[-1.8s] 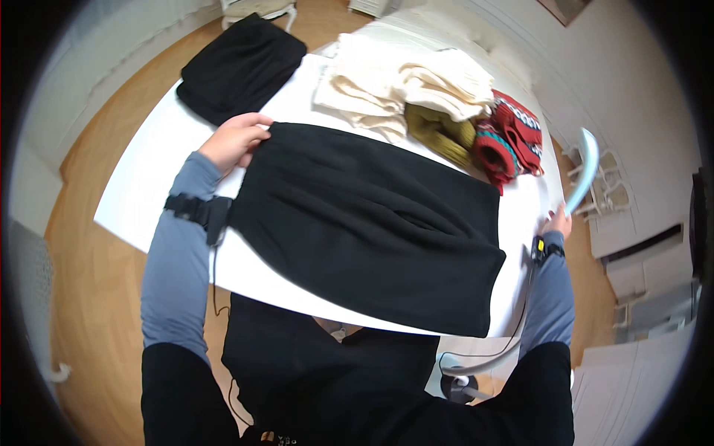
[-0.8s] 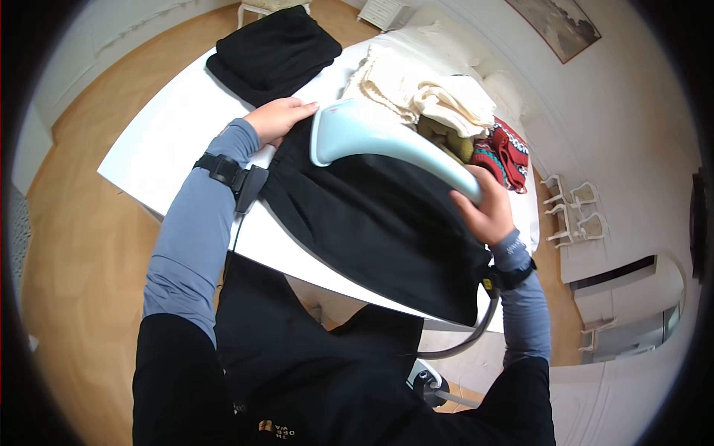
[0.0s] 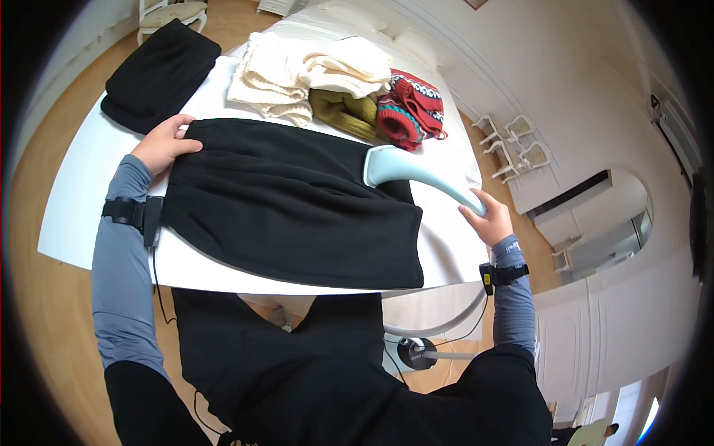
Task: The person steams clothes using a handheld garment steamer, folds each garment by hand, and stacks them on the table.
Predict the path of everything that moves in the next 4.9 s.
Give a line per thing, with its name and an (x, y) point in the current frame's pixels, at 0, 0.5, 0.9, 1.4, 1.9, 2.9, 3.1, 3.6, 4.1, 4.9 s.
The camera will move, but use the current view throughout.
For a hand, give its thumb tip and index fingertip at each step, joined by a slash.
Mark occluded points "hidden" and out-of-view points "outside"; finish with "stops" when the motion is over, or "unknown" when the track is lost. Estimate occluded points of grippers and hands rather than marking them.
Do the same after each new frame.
light blue handheld garment steamer: (415, 168) (398, 201) (291, 206) (422, 234) (481, 197) (449, 133) (449, 135) (453, 142) stops
black trousers: (292, 203) (292, 203) (292, 203) (292, 203) (292, 203) (292, 203) (292, 203) (292, 203) (295, 209) (296, 229)
left hand: (197, 145)/(201, 125) (198, 144)/(199, 129) (199, 143)/(200, 129) (200, 144)/(204, 128) (198, 145)/(205, 130) (203, 144)/(206, 127) (207, 141)/(209, 129) (209, 141)/(211, 141) (203, 130)/(210, 131) (166, 119)/(182, 124)
right hand: (461, 208)/(472, 192) (463, 235)/(468, 211) (366, 238)/(363, 199) (461, 273)/(466, 251) (479, 237)/(487, 230) (444, 159)/(452, 156) (442, 160)/(453, 155) (429, 172)/(430, 165) (394, 171)/(405, 159) (442, 276)/(425, 257)

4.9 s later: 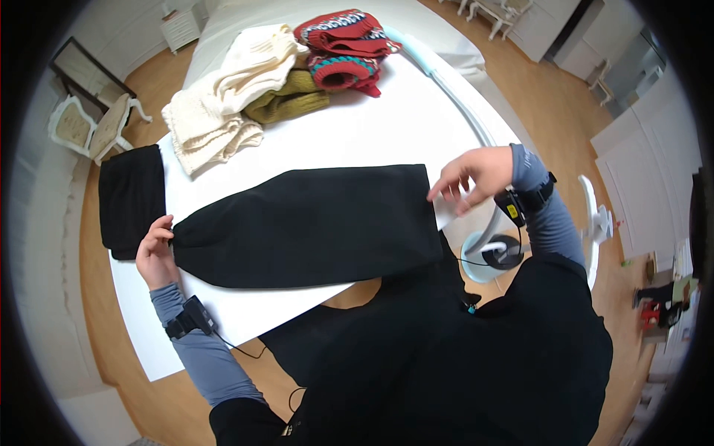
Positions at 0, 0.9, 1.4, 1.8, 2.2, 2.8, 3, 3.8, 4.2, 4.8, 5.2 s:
light blue handheld garment steamer: (408, 47) (408, 47) (407, 44) (407, 38) (427, 12) (396, 41) (354, 80) (278, 192) (388, 160) (465, 179) (334, 193)
black trousers: (315, 227) (333, 209) (318, 214) stops
left hand: (157, 241)/(169, 233) (193, 232)/(193, 215) (188, 229)/(189, 218) (187, 228)/(188, 218) (193, 234)/(192, 221) (208, 248)/(200, 225) (209, 248)/(200, 225) (199, 241)/(190, 220) (199, 241)/(189, 218) (198, 241)/(193, 217) (200, 241)/(195, 216)
right hand: (460, 211)/(434, 199) (412, 132)/(410, 117) (415, 68)/(434, 59) (418, 58)/(431, 61) (436, 52)/(442, 55) (444, 81)/(447, 80) (428, 100)/(429, 87) (373, 178)/(361, 152) (470, 168)/(462, 145) (521, 185)/(513, 162) (387, 199)/(373, 175)

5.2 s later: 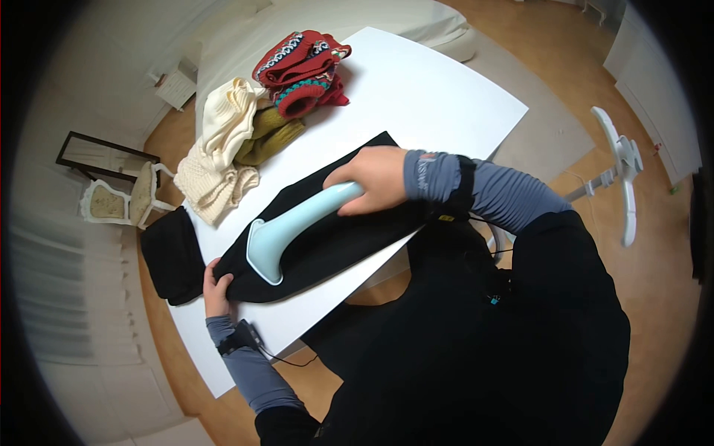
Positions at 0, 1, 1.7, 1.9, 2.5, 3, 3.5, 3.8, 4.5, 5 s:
light blue handheld garment steamer: (292, 222) (452, 109) (455, 88) (453, 88) (448, 89) (418, 110) (297, 200) (261, 218) (392, 148) (418, 97)
black trousers: (318, 236) (345, 212) (338, 126) (399, 98) (377, 181) (345, 197) (287, 229) (287, 229) (312, 208) (269, 220)
left hand: (230, 276)/(222, 258) (313, 201)/(292, 168) (282, 134)/(279, 118) (333, 134)/(339, 107) (261, 224)/(236, 213) (250, 237)/(255, 239) (243, 235)/(253, 229) (237, 236)/(245, 229) (221, 245)/(218, 236) (170, 240)/(159, 228)
right hand: (349, 209)/(335, 190) (499, 138)/(495, 120) (484, 127)/(486, 115) (484, 128)/(486, 116) (486, 126)/(489, 114) (490, 133)/(486, 114) (384, 189)/(372, 165) (346, 206)/(336, 183) (468, 161)/(460, 138) (480, 130)/(478, 112)

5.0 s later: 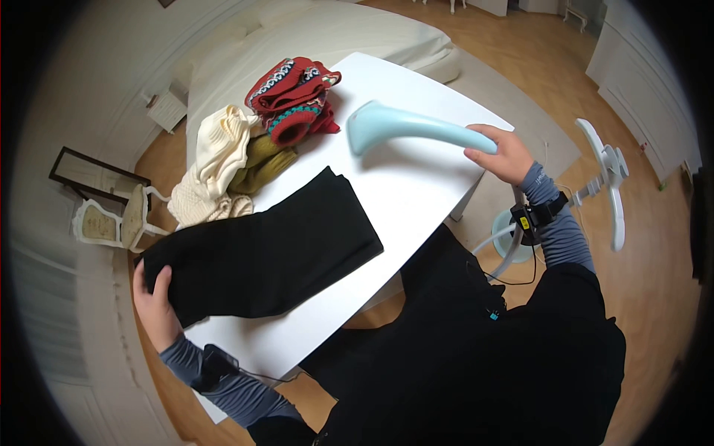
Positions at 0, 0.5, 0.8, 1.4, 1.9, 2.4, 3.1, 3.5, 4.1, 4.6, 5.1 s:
light blue handheld garment steamer: (408, 125) (408, 104) (397, 88) (358, 64) stops
black trousers: (268, 251) (323, 229) (323, 232) (324, 235) (324, 235) (324, 235) (318, 242) (318, 248) (186, 81) (273, 92) (279, 93)
left hand: (168, 268)/(156, 255) (303, 254)/(287, 222) (280, 244)/(268, 219) (262, 238)/(256, 222) (272, 248)/(275, 235) (274, 255)/(269, 229) (268, 259)/(265, 231) (256, 253)/(262, 230) (237, 237)/(258, 231) (241, 238)/(258, 231) (245, 239)/(256, 231)
right hand: (468, 154)/(466, 136) (450, 135)/(459, 124) (434, 124)/(449, 119) (383, 86)/(397, 80) (367, 81)/(381, 75) (373, 83)/(388, 64) (327, 223)/(315, 193) (330, 229)/(310, 222) (226, 63)/(214, 53) (288, 90)/(297, 87) (337, 84)/(344, 94)

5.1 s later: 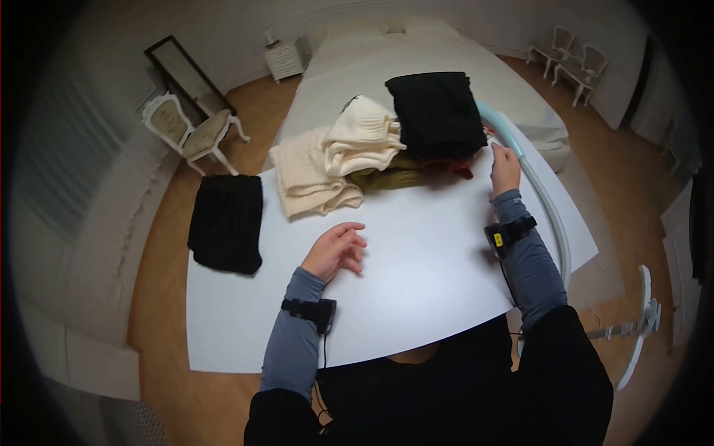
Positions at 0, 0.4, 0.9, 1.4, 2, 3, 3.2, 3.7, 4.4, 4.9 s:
black trousers: (437, 115) (437, 115) (437, 115) (437, 115) (437, 115) (384, 252) (384, 251) (362, 261) (361, 264) (373, 278)
black trousers: (225, 222) (225, 222) (225, 222) (227, 218) (204, 173) (389, 252) (388, 251) (364, 261) (361, 264) (373, 278)
left hand: (351, 230)/(362, 228) (288, 216)/(284, 211) (242, 238)/(204, 225) (219, 226)/(210, 223) (182, 198)/(171, 182) (401, 272)/(392, 231) (388, 264)/(388, 233) (286, 277)/(282, 263) (273, 303)/(256, 278) (282, 311)/(279, 301)
right hand: (494, 141)/(494, 152) (467, 170)/(466, 182) (460, 173)/(463, 185) (458, 174)/(461, 186) (453, 176)/(457, 187) (436, 206)/(430, 209) (434, 215)/(427, 212) (437, 218)/(429, 212) (451, 235)/(426, 221) (448, 225)/(445, 226)

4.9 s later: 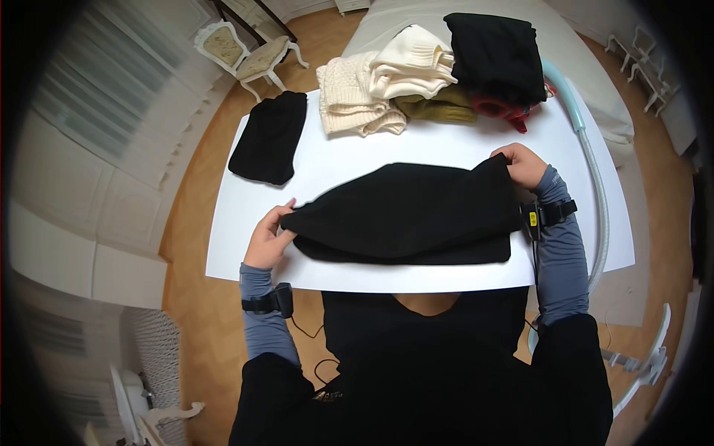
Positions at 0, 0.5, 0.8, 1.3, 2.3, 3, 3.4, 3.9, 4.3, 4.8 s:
light blue handheld garment steamer: (564, 90) (564, 90) (564, 90) (564, 90) (564, 90) (573, 69) (607, 65) (473, 73) (377, 153) (514, 155)
black trousers: (402, 212) (411, 213) (412, 214) (409, 210) (431, 213) stops
black trousers: (402, 212) (411, 213) (412, 214) (409, 210) (431, 213) stops
left hand: (298, 226)/(297, 215) (293, 190)/(294, 186) (302, 206)/(292, 198) (307, 190)/(298, 172) (337, 164)/(344, 167) (323, 161)/(338, 157) (331, 164)/(328, 157) (330, 157)/(343, 164) stops
right hand: (490, 173)/(487, 174) (508, 157)/(505, 163) (501, 143)/(504, 156) (505, 161)/(508, 158) (566, 121)/(568, 126) (580, 106)/(587, 113) (602, 122)/(604, 125) (540, 127)/(542, 99) (440, 166)/(438, 137) (567, 194)/(577, 177)

